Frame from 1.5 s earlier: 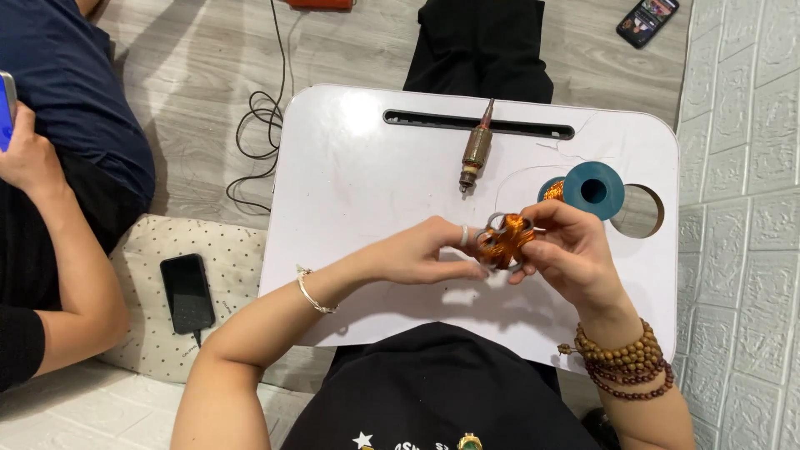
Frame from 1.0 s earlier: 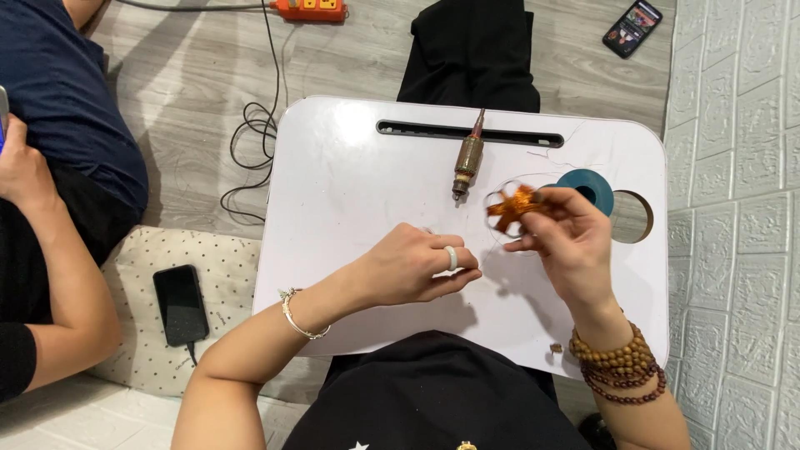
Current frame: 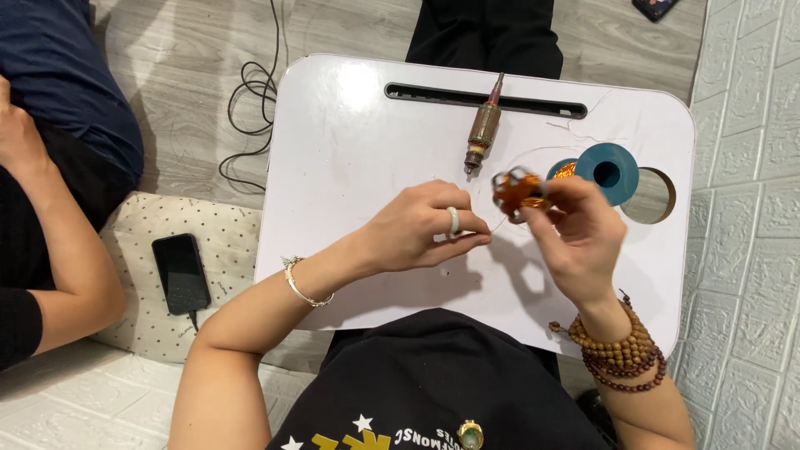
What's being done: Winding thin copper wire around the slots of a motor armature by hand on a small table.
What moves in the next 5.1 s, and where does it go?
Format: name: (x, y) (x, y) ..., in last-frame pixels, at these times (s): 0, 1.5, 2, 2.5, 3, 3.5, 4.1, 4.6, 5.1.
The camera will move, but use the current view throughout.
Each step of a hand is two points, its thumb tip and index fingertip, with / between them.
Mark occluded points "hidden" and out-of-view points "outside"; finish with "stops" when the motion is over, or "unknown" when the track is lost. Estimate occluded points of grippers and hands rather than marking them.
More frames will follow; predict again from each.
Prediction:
copper-wound metal armature core: (518, 194) (537, 186) (487, 228) (481, 265) (487, 271) (514, 227) (483, 238) (501, 243) (514, 199)
thin copper wire strand: (496, 228) (500, 229) (474, 211) (471, 217) (453, 223) (492, 208) (487, 213) (484, 216) (484, 230)
left hand: (485, 236)/(481, 233) (485, 230)/(480, 231) (469, 211)/(466, 209) (468, 205)/(473, 207) (460, 183)/(463, 190) (483, 237)/(491, 204) (489, 238)/(470, 233) (472, 216)/(469, 216) (479, 226)/(486, 228)
right hand: (521, 207)/(540, 183) (546, 199)/(571, 186) (497, 236)/(498, 212) (496, 273)/(493, 252) (507, 276)/(504, 254) (537, 234)/(537, 208) (498, 241)/(489, 223) (517, 244)/(516, 221) (528, 211)/(542, 188)

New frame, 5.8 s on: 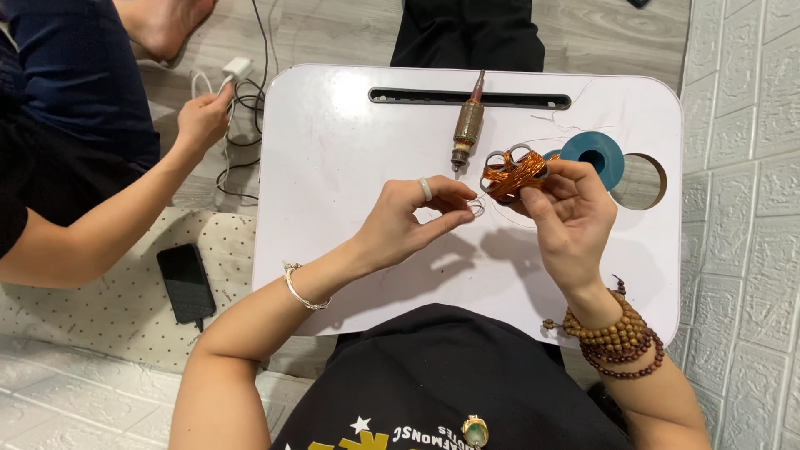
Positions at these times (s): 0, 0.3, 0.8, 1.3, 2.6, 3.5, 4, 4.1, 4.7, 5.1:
copper-wound metal armature core: (512, 174) (515, 172) (507, 175) (507, 179) (529, 166) (542, 168) (548, 158) (546, 158) (536, 155) (453, 220)
thin copper wire strand: (478, 206) (476, 204) (477, 206) (472, 208) (485, 225) (495, 198) (481, 204) (482, 197) (487, 230) (448, 195)
left hand: (471, 216)/(475, 195) (465, 206)/(470, 190) (468, 216)/(471, 190) (469, 215)/(473, 193) (465, 228)/(471, 224) (473, 216)/(469, 212) (466, 206)/(466, 198) (473, 225)/(471, 198) (470, 239)/(477, 239) (441, 198)/(447, 201)
right hand: (532, 186)/(543, 162) (534, 182)/(539, 157) (529, 182)/(530, 160) (529, 189)/(532, 166) (549, 177)/(557, 157) (552, 183)/(575, 162) (564, 171)/(580, 151) (564, 173)/(579, 151) (548, 170)/(565, 148) (470, 232)/(469, 208)

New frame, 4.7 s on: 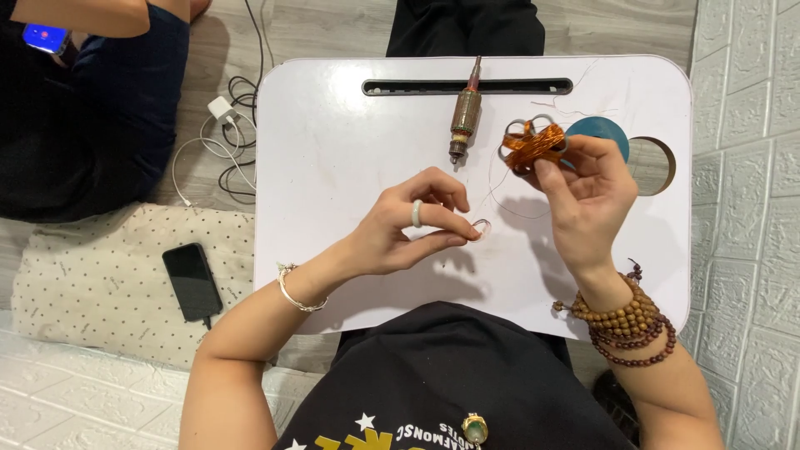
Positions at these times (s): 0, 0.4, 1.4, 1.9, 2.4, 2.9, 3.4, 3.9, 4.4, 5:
copper-wound metal armature core: (532, 144) (449, 214) (556, 143) (490, 165) (447, 229) (471, 233) (508, 167) (532, 153) (537, 179) (529, 195)
thin copper wire strand: (481, 224) (440, 189) (478, 244) (467, 263) (443, 183) (459, 195) (477, 202) (480, 179) (465, 198) (460, 213)
left hand: (464, 233)/(471, 234) (432, 193)/(439, 196) (471, 268)/(465, 256) (455, 284)/(456, 278) (442, 178)/(452, 126) (451, 191)/(462, 164) (466, 222)/(472, 222) (450, 201)/(468, 187) (444, 181)/(452, 174) (439, 182)/(455, 176)
right hand: (545, 159)/(562, 136) (467, 226)/(465, 201) (568, 163)/(590, 135) (504, 175)/(514, 153) (463, 234)/(457, 209) (489, 232)/(484, 209) (519, 175)/(537, 158) (544, 162)/(564, 139) (561, 183)/(558, 146) (555, 199)/(552, 164)

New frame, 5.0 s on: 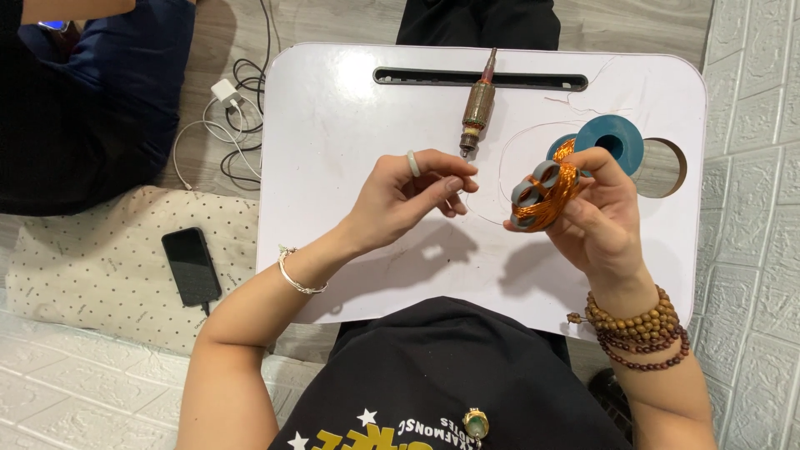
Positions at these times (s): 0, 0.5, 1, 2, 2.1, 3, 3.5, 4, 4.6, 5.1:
copper-wound metal armature core: (544, 195) (569, 141) (462, 242) (508, 250) (520, 247) (571, 204) (541, 213) (527, 225) (516, 234) (541, 221)
thin copper wire strand: (475, 210) (498, 203) (457, 195) (469, 207) (472, 213) (476, 215) (474, 208) (479, 200) (485, 192) (486, 189)
left hand: (455, 178)/(472, 172) (463, 227)/(478, 222) (449, 176)/(461, 171) (451, 186)/(463, 184) (450, 198)/(460, 193) (443, 231)/(434, 242) (421, 203)/(447, 199) (461, 222)/(479, 178) (465, 225)/(483, 170) (454, 215)/(464, 198)
right hand: (571, 200)/(569, 165) (583, 159)/(600, 126) (484, 247)/(469, 224) (528, 253)/(529, 234) (539, 249)/(539, 229) (596, 205)/(577, 181) (567, 210)/(543, 184) (553, 226)/(536, 200) (540, 232)/(526, 207) (568, 220)/(554, 195)

